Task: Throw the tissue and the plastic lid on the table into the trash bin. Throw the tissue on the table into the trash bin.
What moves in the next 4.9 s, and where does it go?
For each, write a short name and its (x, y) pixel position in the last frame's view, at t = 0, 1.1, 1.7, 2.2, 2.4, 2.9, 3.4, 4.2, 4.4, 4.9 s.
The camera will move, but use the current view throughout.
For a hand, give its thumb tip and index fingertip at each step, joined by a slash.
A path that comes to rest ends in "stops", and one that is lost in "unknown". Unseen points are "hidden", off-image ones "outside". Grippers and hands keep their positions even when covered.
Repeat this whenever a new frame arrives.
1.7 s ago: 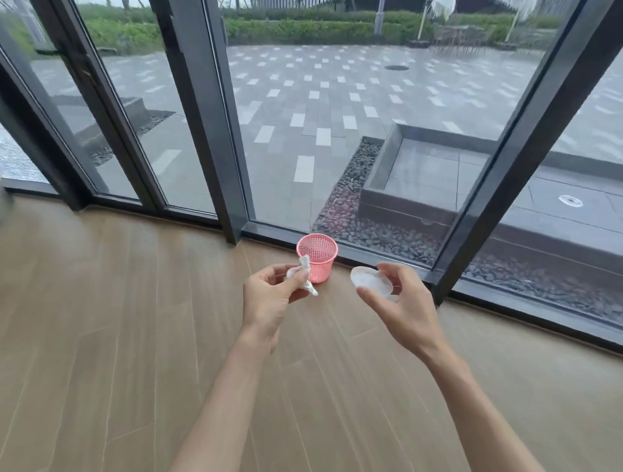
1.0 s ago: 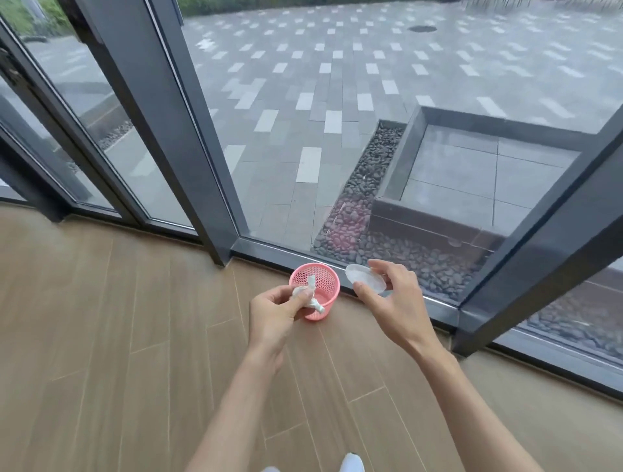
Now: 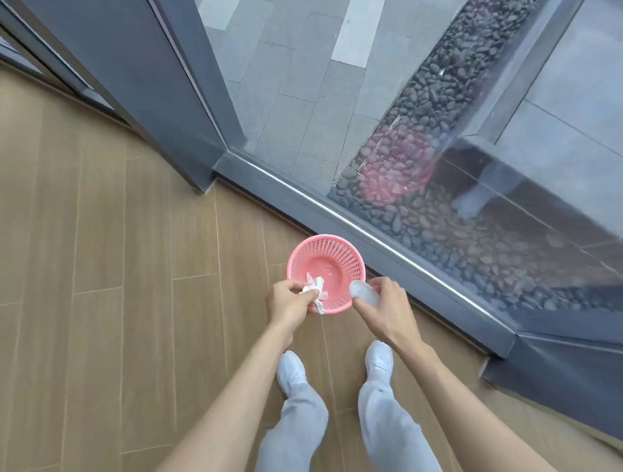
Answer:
crumpled white tissue: (315, 291) (331, 293) (331, 293) hidden hidden hidden hidden hidden hidden hidden
clear round plastic lid: (364, 293) (342, 287) (342, 287) hidden hidden hidden hidden hidden hidden hidden
left hand: (313, 296)/(312, 294) (338, 266)/(344, 264) unknown
right hand: (352, 298)/(368, 285) (358, 269)/(359, 260) unknown

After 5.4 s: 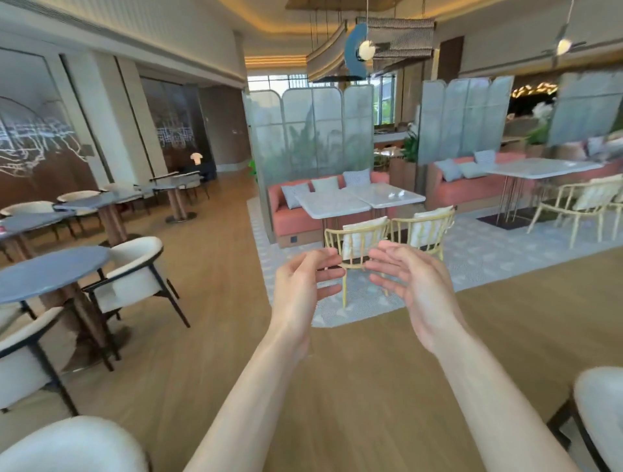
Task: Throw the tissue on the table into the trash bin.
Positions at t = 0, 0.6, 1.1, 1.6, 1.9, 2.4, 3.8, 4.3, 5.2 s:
left hand: (323, 256)/(339, 256) (351, 192)/(358, 194) (377, 164)/(384, 165) (413, 160)/(418, 161) (422, 161)/(427, 161) (444, 158)/(448, 158) (426, 169)/(426, 169) (411, 176)/(410, 176) (400, 193)/(399, 193)
right hand: (388, 252)/(377, 245) (391, 192)/(386, 190) (405, 166)/(401, 165) (440, 158)/(437, 158) (451, 158)/(448, 157) (469, 156)/(467, 156) (436, 163)/(434, 164) (412, 175)/(410, 176) (395, 190)/(392, 191)

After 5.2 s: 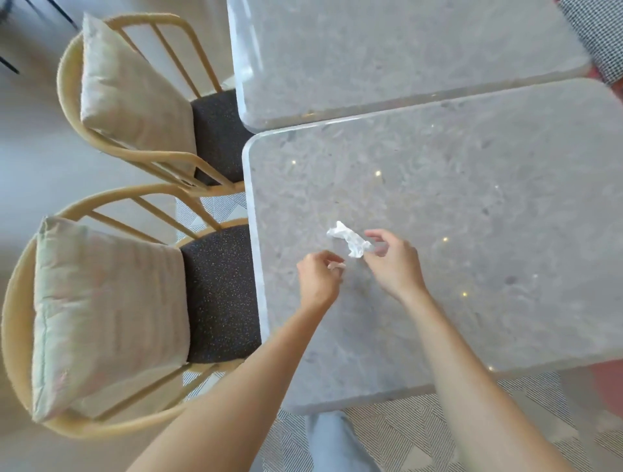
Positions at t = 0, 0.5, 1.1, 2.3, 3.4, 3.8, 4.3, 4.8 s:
small crumpled white tissue: (336, 267) (295, 251) outside hidden outside outside outside outside
twisted white tissue: (349, 239) (350, 255) (147, 232) outside outside outside outside outside
left hand: (336, 270)/(343, 268) (300, 252)/(299, 245) (4, 289)/outside unknown
right hand: (368, 254)/(364, 235) (357, 267)/(344, 257) (120, 239)/(119, 241) unknown

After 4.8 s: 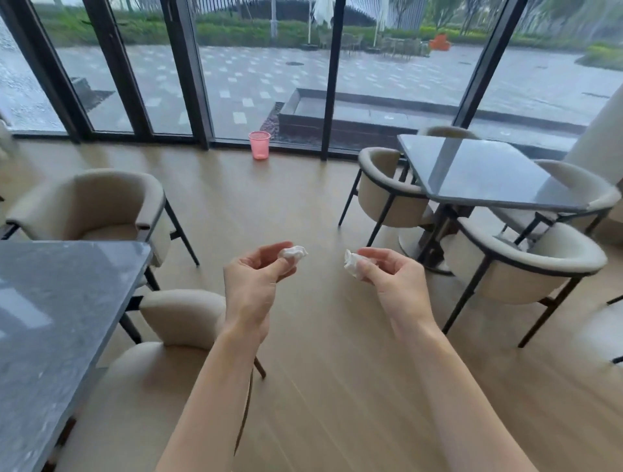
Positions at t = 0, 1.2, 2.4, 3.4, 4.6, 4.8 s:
small crumpled white tissue: (294, 253) (294, 91) (272, 57) (254, 49) (258, 118) (257, 130)
twisted white tissue: (352, 263) (315, 97) (285, 62) (264, 55) (262, 121) (261, 132)
left hand: (299, 251)/(291, 245) (293, 98)/(290, 97) (271, 64)/(270, 62) (254, 54)/(253, 52) (257, 119)/(257, 118) (255, 129)/(256, 130)
right hand: (354, 259)/(358, 255) (315, 104)/(316, 103) (286, 67)/(286, 67) (266, 59)/(265, 59) (263, 121)/(262, 120) (261, 130)/(261, 131)

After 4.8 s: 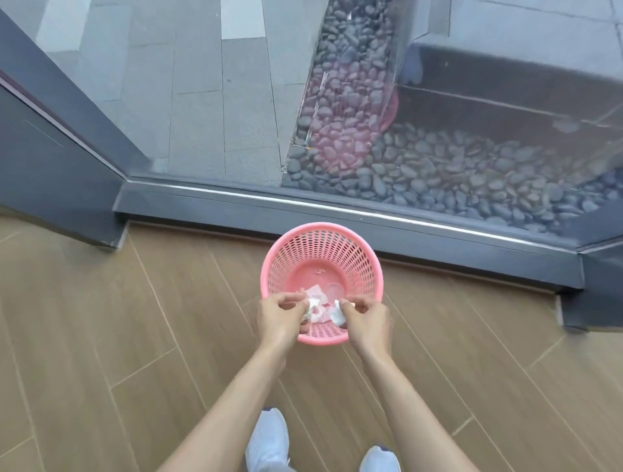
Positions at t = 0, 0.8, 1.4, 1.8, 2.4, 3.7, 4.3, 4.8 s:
small crumpled white tissue: (313, 310) (306, 334) (306, 334) hidden hidden hidden hidden hidden
twisted white tissue: (337, 313) (328, 346) (328, 346) hidden hidden hidden hidden hidden
left hand: (304, 305)/(304, 300) (279, 247)/(300, 238) unknown
right hand: (340, 303)/(339, 302) (386, 250)/(370, 237) unknown

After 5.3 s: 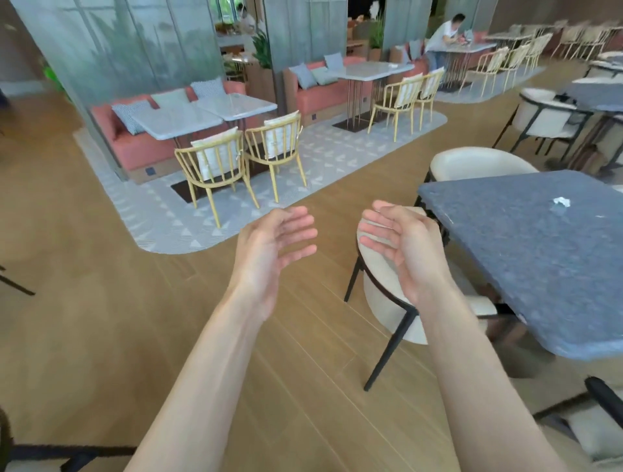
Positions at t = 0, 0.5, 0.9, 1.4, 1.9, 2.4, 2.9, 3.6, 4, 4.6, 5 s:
left hand: (288, 214)/(306, 214) (209, 115)/(218, 115) (238, 83)/(244, 85) (303, 55)/(307, 55) (327, 49)/(330, 49) (341, 47)/(344, 47) (359, 48)/(362, 48) (393, 40)/(395, 40) (412, 42)/(414, 42) (428, 35)/(429, 37) (434, 30)/(436, 30)
right hand: (383, 213)/(372, 208) (260, 118)/(255, 118) (277, 88)/(274, 88) (331, 60)/(329, 61) (350, 52)/(348, 53) (363, 50)/(360, 49) (382, 51)/(380, 50) (406, 42)/(404, 42) (426, 45)/(424, 46) (441, 36)/(439, 37) (446, 28)/(445, 30)

